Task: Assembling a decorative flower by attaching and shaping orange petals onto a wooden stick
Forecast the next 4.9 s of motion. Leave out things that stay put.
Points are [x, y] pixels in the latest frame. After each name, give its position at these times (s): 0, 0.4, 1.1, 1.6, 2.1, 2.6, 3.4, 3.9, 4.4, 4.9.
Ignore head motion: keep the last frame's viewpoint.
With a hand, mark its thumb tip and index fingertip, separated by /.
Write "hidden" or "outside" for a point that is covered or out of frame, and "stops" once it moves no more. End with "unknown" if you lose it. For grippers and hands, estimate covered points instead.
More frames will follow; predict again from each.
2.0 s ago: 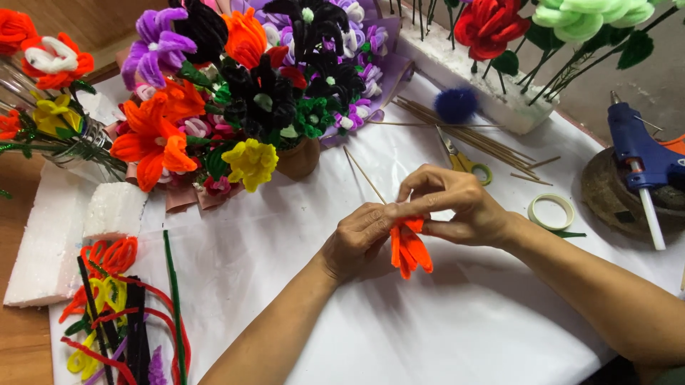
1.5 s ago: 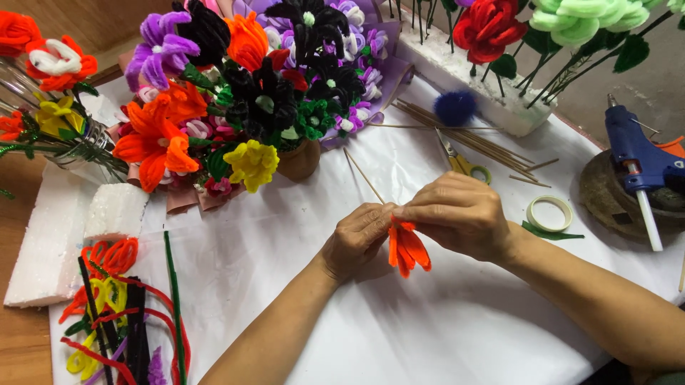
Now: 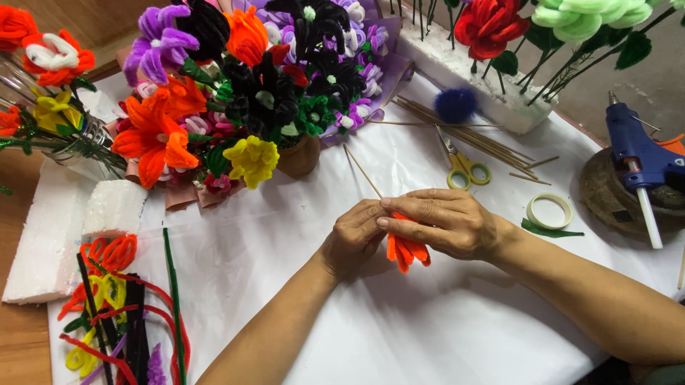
orange pipe-cleaner flower on a wooden stick: [402, 245] [389, 229] [394, 231] [396, 229] [397, 234] [394, 230] stops
left hand: [398, 227]/[411, 213] [387, 216]/[396, 204] [396, 217]/[402, 207] [404, 221]/[401, 209] [406, 223]/[400, 220] [402, 221]/[393, 216] stops
right hand: [405, 232]/[380, 225] [403, 264]/[395, 238] [408, 241]/[401, 242] [407, 227]/[407, 218] [412, 219]/[413, 215] [408, 213]/[406, 205] [408, 214]/[407, 212] [412, 210]/[410, 214] [414, 207]/[422, 219] [414, 213]/[408, 206]

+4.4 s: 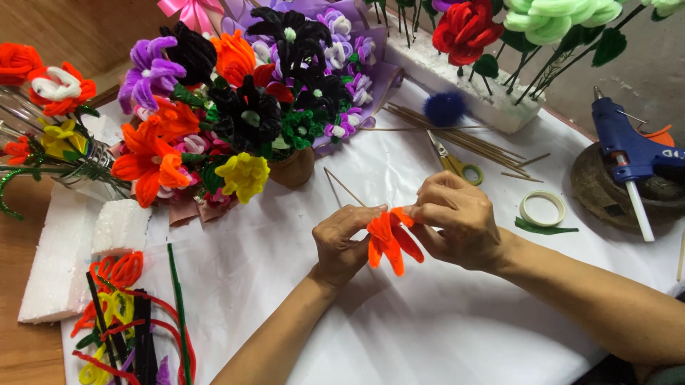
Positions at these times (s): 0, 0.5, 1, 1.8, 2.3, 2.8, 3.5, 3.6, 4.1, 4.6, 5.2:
orange pipe-cleaner flower on a wooden stick: [386, 233] [386, 234] [387, 239] [378, 224] [380, 217] [379, 223] [381, 225] [382, 224] [383, 224] [384, 218] [384, 217]
left hand: [393, 226]/[385, 222] [393, 227]/[385, 224] [394, 229]/[386, 223] [385, 218]/[381, 202] [375, 196]/[371, 192] [379, 201]/[372, 195] [381, 202]/[373, 196] [383, 204]/[375, 197] [383, 204]/[373, 196] [377, 201]/[362, 189] [378, 201]/[378, 199]
right hand: [403, 212]/[411, 224] [400, 218]/[393, 212] [404, 225]/[385, 221] [386, 229]/[387, 233] [393, 232]/[390, 224] [387, 235]/[380, 230] [386, 235]/[382, 227] [385, 234]/[381, 228] [388, 237]/[383, 233] [404, 225]/[404, 216] [403, 244]/[403, 238]

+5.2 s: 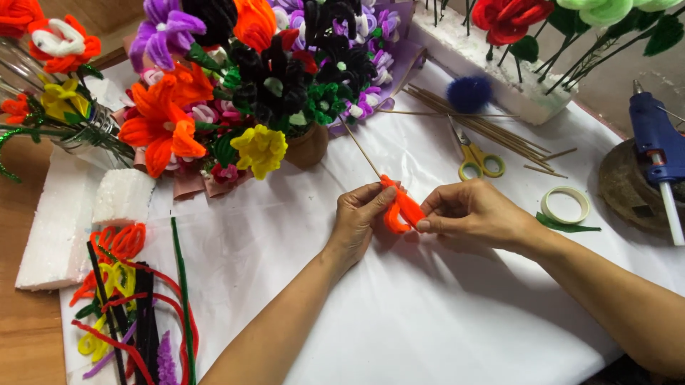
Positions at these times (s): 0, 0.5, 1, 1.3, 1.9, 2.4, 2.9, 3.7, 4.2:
orange pipe-cleaner flower on a wooden stick: [401, 204] [403, 209] [401, 209] [404, 214] [404, 218] [463, 285] [427, 286] [440, 276] [440, 274]
brown pot of multicolored pipe-cleaner flowers: [238, 91] [238, 91] [238, 91] [238, 91] [238, 91] [238, 91] [238, 91] [238, 91] [226, 77]
left hand: [395, 187]/[395, 185] [402, 192]/[403, 188] [400, 191]/[403, 186] [405, 195]/[408, 192] [405, 197]/[407, 196] [465, 264]/[473, 264] [447, 264]/[447, 260] [459, 253]/[452, 252] [457, 253]/[449, 254]
right hand: [420, 233]/[420, 227] [413, 238]/[413, 237] [404, 226]/[401, 227] [411, 249]/[409, 238] [408, 155]/[401, 153] [405, 193]/[398, 172] [391, 177]/[383, 165] [301, 125]/[323, 124] [289, 120]/[325, 129]

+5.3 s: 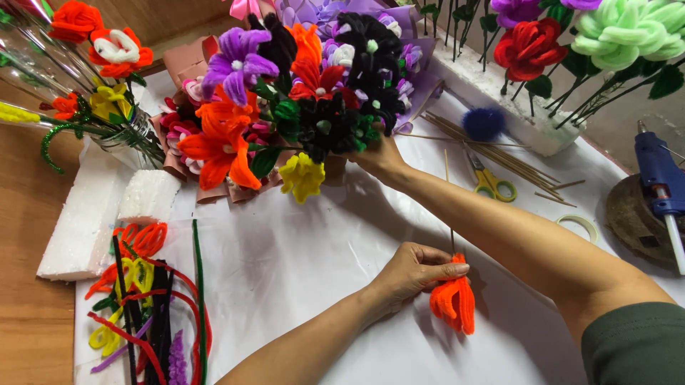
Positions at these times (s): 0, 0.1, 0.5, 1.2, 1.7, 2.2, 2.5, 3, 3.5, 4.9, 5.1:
orange pipe-cleaner flower on a wooden stick: [455, 291] [454, 290] [453, 290] [453, 292] [453, 292] [456, 291] [453, 291] [454, 291] [453, 290] [425, 252] [425, 252]
brown pot of multicolored pipe-cleaner flowers: [289, 109] [285, 106] [284, 86] [281, 82] [285, 99] [276, 97] [290, 112] [300, 124] [300, 125] [302, 131] [288, 114]
left hand: [466, 267]/[466, 273] [467, 268]/[465, 275] [467, 268]/[464, 277] [465, 270]/[461, 278] [465, 270]/[464, 277] [464, 270]/[465, 272] [464, 270]/[462, 273] [466, 268]/[462, 275] [470, 269]/[460, 272] [348, 186]/[327, 175] [343, 172]/[320, 157]
right hand: [333, 153]/[343, 140] [325, 147]/[341, 135] [321, 125]/[328, 142] [321, 139]/[337, 135] [329, 150]/[335, 151] [314, 143]/[330, 147] [328, 165]/[337, 155] [324, 167]/[331, 153] [331, 175]/[338, 160] [337, 152]/[346, 134] [327, 144]/[336, 129]

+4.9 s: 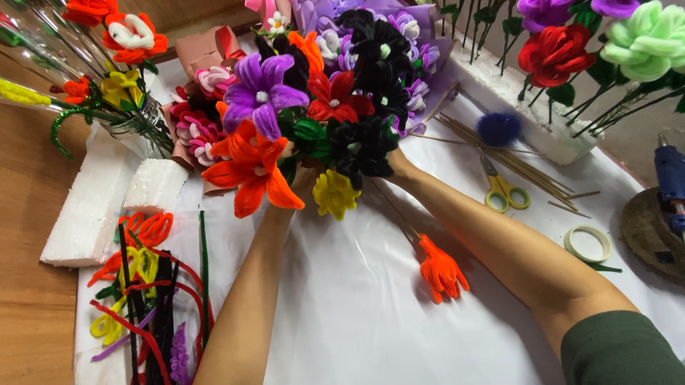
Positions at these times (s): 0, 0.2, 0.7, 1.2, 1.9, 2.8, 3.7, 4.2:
brown pot of multicolored pipe-cleaner flowers: [311, 128] [298, 110] [293, 87] [295, 88] [293, 86] [291, 92] [299, 97] [297, 97]
left hand: [356, 187]/[334, 175] [350, 172]/[328, 156] [314, 154]/[304, 138] [294, 156]/[290, 135] [314, 145]/[305, 126] [308, 138]/[297, 137] [307, 145]/[307, 133] [311, 178]/[289, 156]
right hand: [347, 152]/[356, 134] [336, 143]/[347, 128] [323, 126]/[349, 141] [322, 135]/[338, 143] [342, 129]/[355, 124] [339, 139]/[337, 131] [409, 205]/[397, 182] [411, 221]/[384, 209]

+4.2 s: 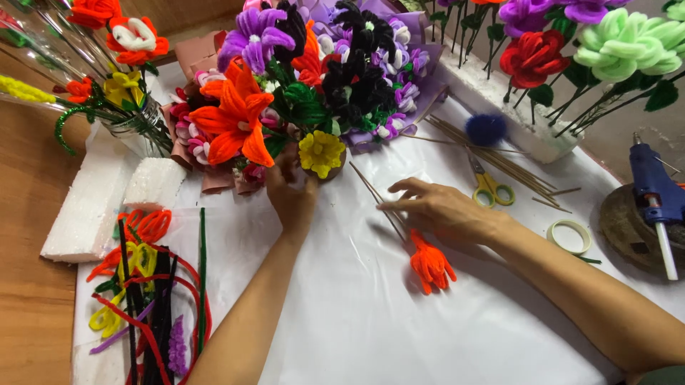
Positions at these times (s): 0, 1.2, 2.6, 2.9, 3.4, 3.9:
orange pipe-cleaner flower on a wooden stick: [427, 257] [394, 194] [423, 196] [432, 179] [432, 175] [429, 182]
left hand: [313, 179]/[292, 157] [418, 216]/[420, 207] [437, 211]/[437, 209] [446, 195]/[444, 200] [438, 189]/[441, 198] [440, 195]/[441, 203]
right hand: [411, 220]/[385, 207] [426, 239]/[428, 232] [458, 205]/[459, 186] [439, 170]/[439, 156] [434, 168]/[438, 162] [435, 174]/[440, 175]

